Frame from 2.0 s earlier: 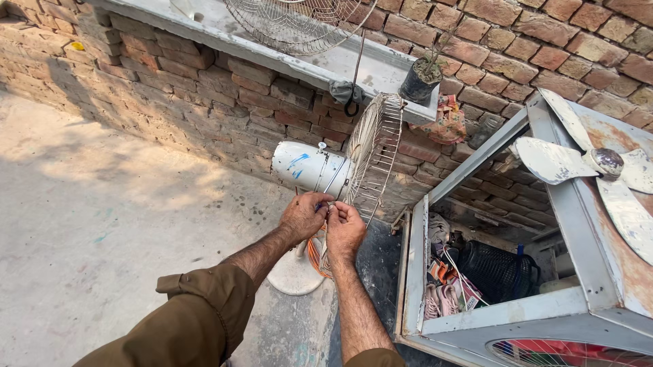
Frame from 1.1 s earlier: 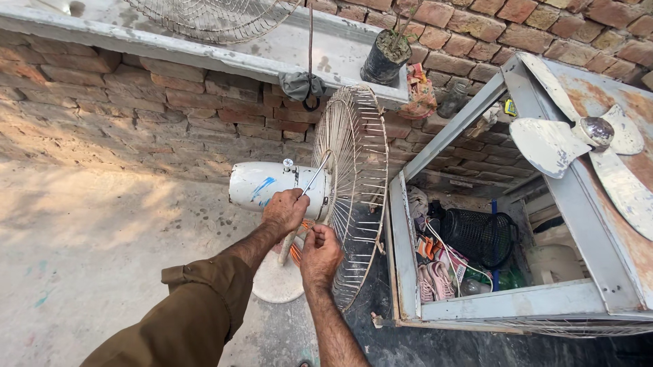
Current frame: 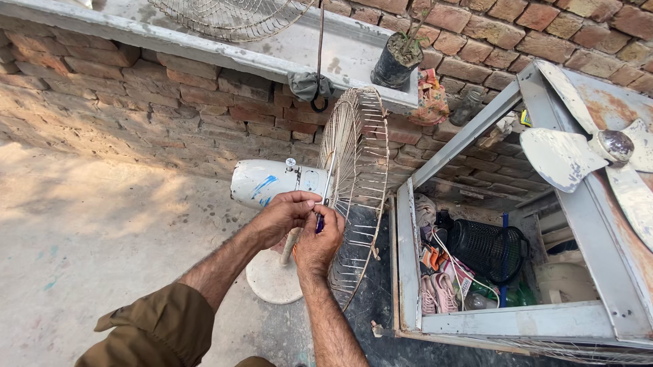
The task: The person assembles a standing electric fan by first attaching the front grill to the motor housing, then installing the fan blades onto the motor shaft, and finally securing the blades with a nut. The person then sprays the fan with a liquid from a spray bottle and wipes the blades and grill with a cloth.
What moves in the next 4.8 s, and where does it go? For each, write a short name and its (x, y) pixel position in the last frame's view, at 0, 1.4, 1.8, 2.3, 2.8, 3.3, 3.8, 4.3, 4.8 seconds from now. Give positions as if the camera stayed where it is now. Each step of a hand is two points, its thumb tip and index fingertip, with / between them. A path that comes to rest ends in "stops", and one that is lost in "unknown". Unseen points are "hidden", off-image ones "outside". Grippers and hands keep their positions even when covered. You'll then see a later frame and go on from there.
purple-handled screwdriver: (325, 194) (367, 150) stops
left hand: (309, 202)/(318, 202) (325, 215)/(325, 212) (327, 212)/(327, 209) stops
right hand: (312, 216)/(314, 210) (371, 184)/(375, 158) stops

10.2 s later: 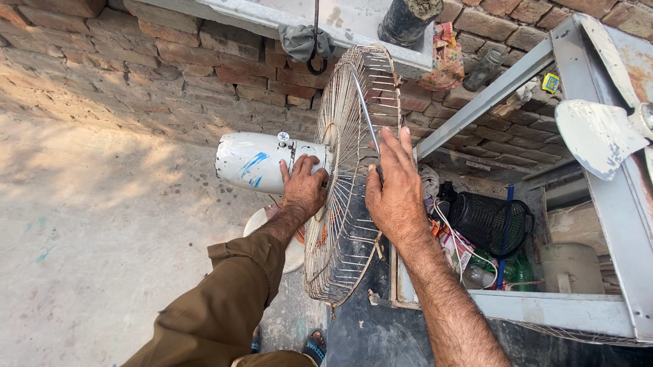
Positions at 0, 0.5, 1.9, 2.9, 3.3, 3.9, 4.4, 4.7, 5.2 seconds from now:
purple-handled screwdriver: (369, 124) (370, 125) (371, 125) (369, 123) (369, 124) (369, 125) (365, 125) (342, 126) (316, 208)
left hand: (322, 193)/(324, 182) (320, 192)/(325, 179) (323, 188)/(323, 182) (320, 189)/(325, 184) (323, 188)/(323, 184) (320, 191)/(324, 185) (326, 192)/(322, 175) (310, 174)/(320, 175) (317, 200)/(327, 207)
right hand: (375, 171)/(379, 137) (375, 171)/(378, 139) (375, 170)/(376, 140) (374, 169)/(377, 138) (374, 169)/(376, 138) (372, 169)/(375, 138) (369, 165)/(376, 136) (343, 185)/(359, 160) (308, 246)/(313, 223)

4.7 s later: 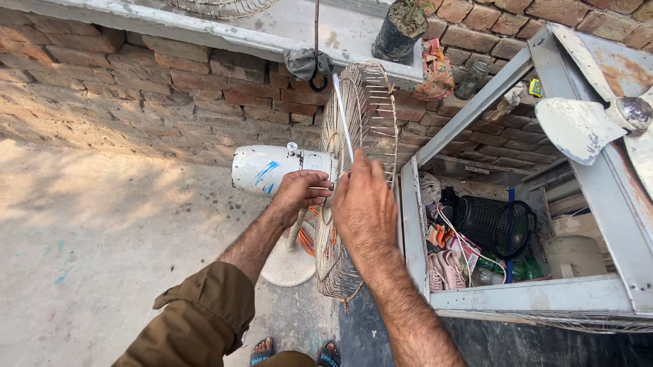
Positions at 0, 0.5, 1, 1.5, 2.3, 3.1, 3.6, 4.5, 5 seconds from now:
purple-handled screwdriver: (345, 127) (324, 207) (333, 215) (334, 214) (333, 212) (331, 196) (335, 212) (331, 204) (335, 205)
left hand: (316, 177)/(325, 177) (324, 200)/(333, 207) (333, 208)/(339, 213) (331, 206)/(339, 211) (331, 205)/(339, 209) (330, 202)/(340, 215) (327, 203)/(338, 208) (336, 214)/(330, 205) (342, 217)/(337, 213)
right hand: (349, 180)/(362, 157) (319, 240)/(323, 218) (333, 251)/(329, 232) (336, 248)/(330, 228) (335, 245)/(329, 222) (326, 235)/(325, 212) (353, 161)/(364, 147) (368, 137)/(365, 122) (369, 138)/(366, 121)

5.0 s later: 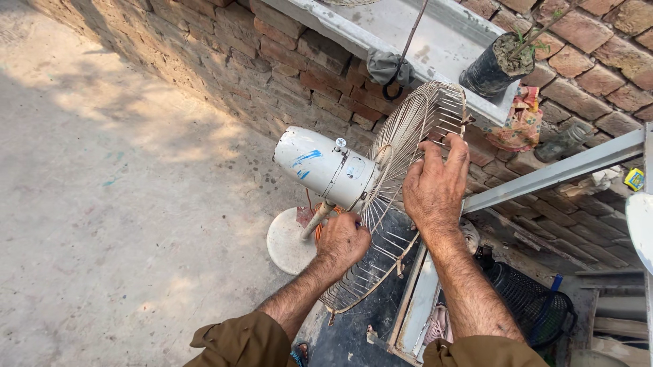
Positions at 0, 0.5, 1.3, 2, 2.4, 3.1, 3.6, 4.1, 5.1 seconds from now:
round wire fan grill: (393, 192) (393, 192) (395, 192) (393, 190) (400, 194) (391, 195) (390, 193) (391, 197) (414, 160)
purple-handled screwdriver: (359, 216) (358, 219) (361, 219) (366, 199) (365, 209) (364, 208) (364, 202) (364, 210) (406, 191)
left hand: (361, 230)/(359, 224) (360, 229)/(357, 221) (363, 229)/(361, 224) (363, 229)/(358, 225) (354, 242)/(351, 230) (366, 231)/(357, 231) (367, 231)/(355, 226) (361, 248)/(347, 235) (400, 218)/(396, 199)
right hand: (420, 162)/(424, 144) (421, 162)/(426, 145) (422, 161)/(427, 145) (422, 160)/(428, 143) (431, 164)/(436, 146) (419, 166)/(429, 147) (416, 169)/(425, 149) (421, 170)/(430, 150) (407, 199)/(411, 200)

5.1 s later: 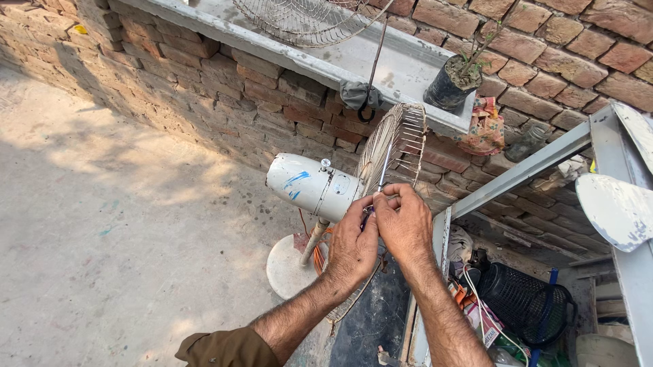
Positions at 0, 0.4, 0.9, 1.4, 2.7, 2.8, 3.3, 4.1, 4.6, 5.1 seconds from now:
white pedestal fan body: (314, 188) (314, 188) (314, 188) (320, 180) (343, 173) (342, 173) (349, 178) (345, 175) (347, 175) (350, 176)
round wire fan grill: (388, 168) (382, 185) (382, 185) (376, 194) (336, 201) (333, 202) (338, 201) (342, 202) (333, 199) (330, 201)
purple-handled screwdriver: (379, 191) (429, 171) (432, 185) (420, 158) (379, 144) (377, 144) (369, 157) (363, 161) stops
left hand: (375, 213)/(371, 199) (404, 228)/(391, 183) (399, 230)/(400, 170) (379, 222)/(390, 171) (294, 150)/(326, 131) (317, 158)/(342, 124) (351, 162)/(350, 145) (329, 161)/(341, 142) (327, 158)/(345, 140) (334, 172)/(348, 142)
right hand: (380, 197)/(385, 199) (424, 195)/(419, 196) (424, 207)/(426, 204) (425, 188)/(429, 167) (384, 163)/(401, 160) (383, 163)/(398, 157) (392, 184)/(397, 158) (386, 197)/(396, 143) (382, 200)/(397, 145) (385, 203)/(399, 149)

